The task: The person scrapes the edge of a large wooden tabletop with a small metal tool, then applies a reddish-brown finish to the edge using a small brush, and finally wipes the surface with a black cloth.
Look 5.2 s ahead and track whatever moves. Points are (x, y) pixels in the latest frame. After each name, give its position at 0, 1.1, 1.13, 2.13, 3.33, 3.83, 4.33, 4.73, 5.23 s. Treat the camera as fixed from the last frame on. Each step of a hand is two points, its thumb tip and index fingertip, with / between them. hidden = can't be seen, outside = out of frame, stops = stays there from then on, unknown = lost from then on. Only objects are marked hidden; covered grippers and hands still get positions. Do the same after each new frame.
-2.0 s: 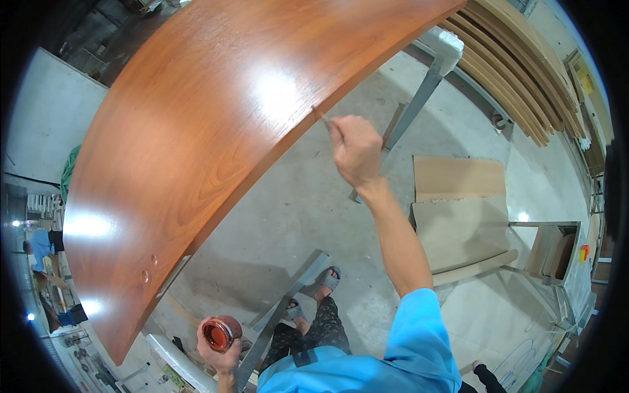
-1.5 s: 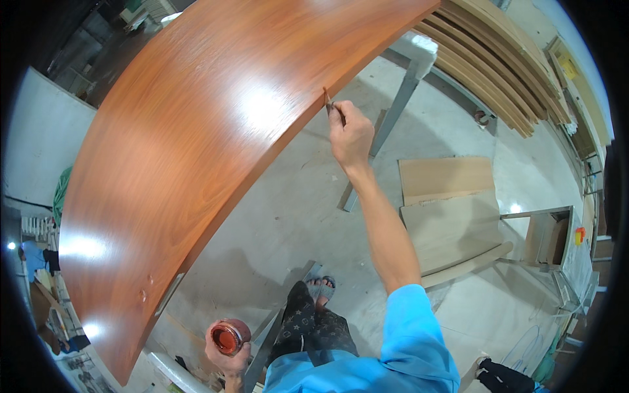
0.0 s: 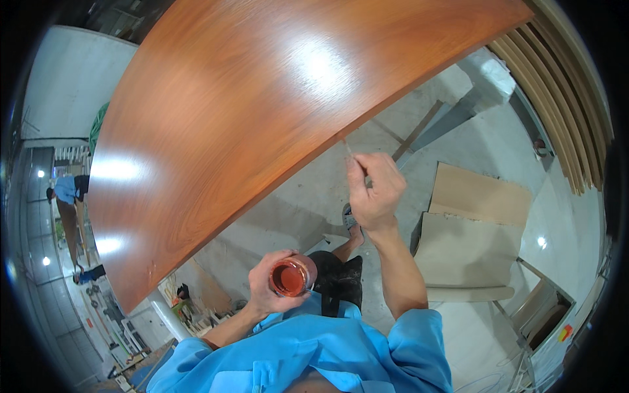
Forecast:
small jar of reddish-brown finish: (292, 276) (249, 352) (249, 353) (239, 362) (246, 370) (234, 376) (212, 373) (203, 368) (176, 359)
small thin brush: (349, 149) (275, 195) (275, 190) (216, 240) (188, 277) (185, 275) (179, 267) (167, 284) (153, 328)
left hand: (307, 294)/(287, 253) (266, 356)/(239, 338) (265, 357)/(240, 339) (252, 365)/(231, 352) (258, 371)/(237, 361) (243, 379)/(225, 370) (220, 376)/(205, 367) (210, 370)/(196, 363) (180, 360)/(170, 354)
right hand: (340, 168)/(344, 167) (268, 215)/(268, 213) (270, 212)/(270, 210) (222, 243)/(224, 243) (197, 277)/(199, 275) (191, 282)/(195, 279) (182, 274)/(187, 274) (169, 288)/(170, 287) (157, 333)/(157, 332)

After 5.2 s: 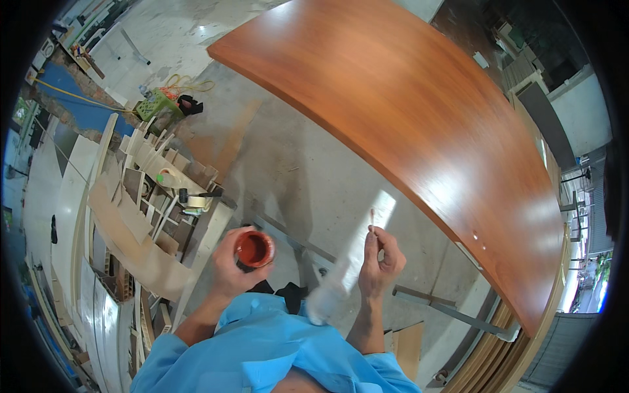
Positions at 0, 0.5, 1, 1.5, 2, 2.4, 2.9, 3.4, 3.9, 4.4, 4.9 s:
small jar of reddish-brown finish: (254, 250) (196, 167) (171, 117) (168, 97) (165, 93) (156, 88) (150, 88) (160, 73) (151, 31) (190, 2) outside
small thin brush: (372, 222) (252, 138) (180, 108) (159, 103) (158, 95) (152, 91) (146, 90) (156, 76) (170, 41) outside outside
black cloth: (190, 104) (190, 104) (190, 104) (190, 104) (190, 104) (190, 104) (190, 104) (184, 75) (197, 90) (196, 133) (297, 82)
left hand: (271, 265)/(251, 229) (203, 183)/(197, 148) (178, 125)/(166, 106) (176, 101)/(157, 94) (174, 92)/(159, 88) (164, 86)/(153, 85) (159, 86)/(147, 87) (166, 70)/(158, 73) (154, 34)/(155, 26) (185, 10)/outside (236, 2)/outside
right hand: (369, 234)/(369, 232) (247, 148)/(246, 153) (179, 103)/(182, 114) (199, 100)/(199, 107) (227, 95)/(229, 97) (218, 90)/(219, 93) (186, 97)/(187, 97) (189, 61)/(187, 64) (193, 82)/(198, 85) (181, 129)/(188, 122) (270, 68)/(282, 71)

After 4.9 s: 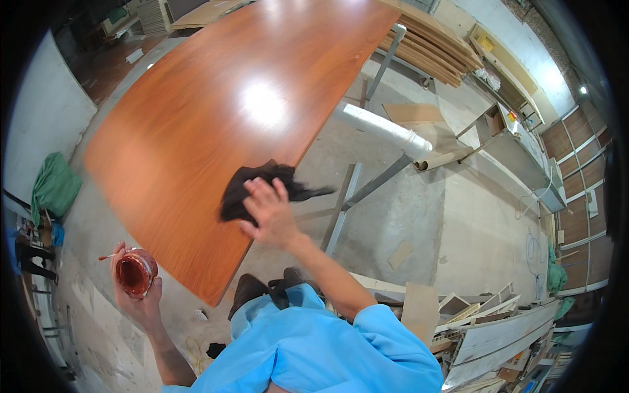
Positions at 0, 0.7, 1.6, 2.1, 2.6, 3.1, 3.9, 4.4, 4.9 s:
small jar of reddish-brown finish: (135, 271) (239, 108) (375, 102) (380, 124) (392, 87) (408, 77) (401, 51) (395, 34) (398, 25)
small thin brush: (112, 255) (227, 89) (358, 89) (364, 113) (381, 77) (401, 69) (396, 44) (390, 28) (394, 18)
black cloth: (258, 190) (337, 83) (362, 49) (330, 93) (361, 56) (384, 35) (378, 38) (390, 20) (385, 21)
left hand: (155, 275)/(120, 249) (251, 122)/(234, 90) (389, 107)/(353, 95) (391, 128)/(362, 115) (401, 90)/(378, 82) (413, 76)/(394, 77) (405, 51)/(390, 50) (399, 34)/(386, 33) (401, 27)/(389, 23)
right hand: (250, 216)/(255, 200) (336, 87)/(340, 88) (366, 52)/(367, 54) (342, 103)/(338, 98) (372, 55)/(369, 51) (388, 36)/(386, 30) (388, 34)/(387, 33) (393, 19)/(394, 20) (392, 20)/(393, 19)

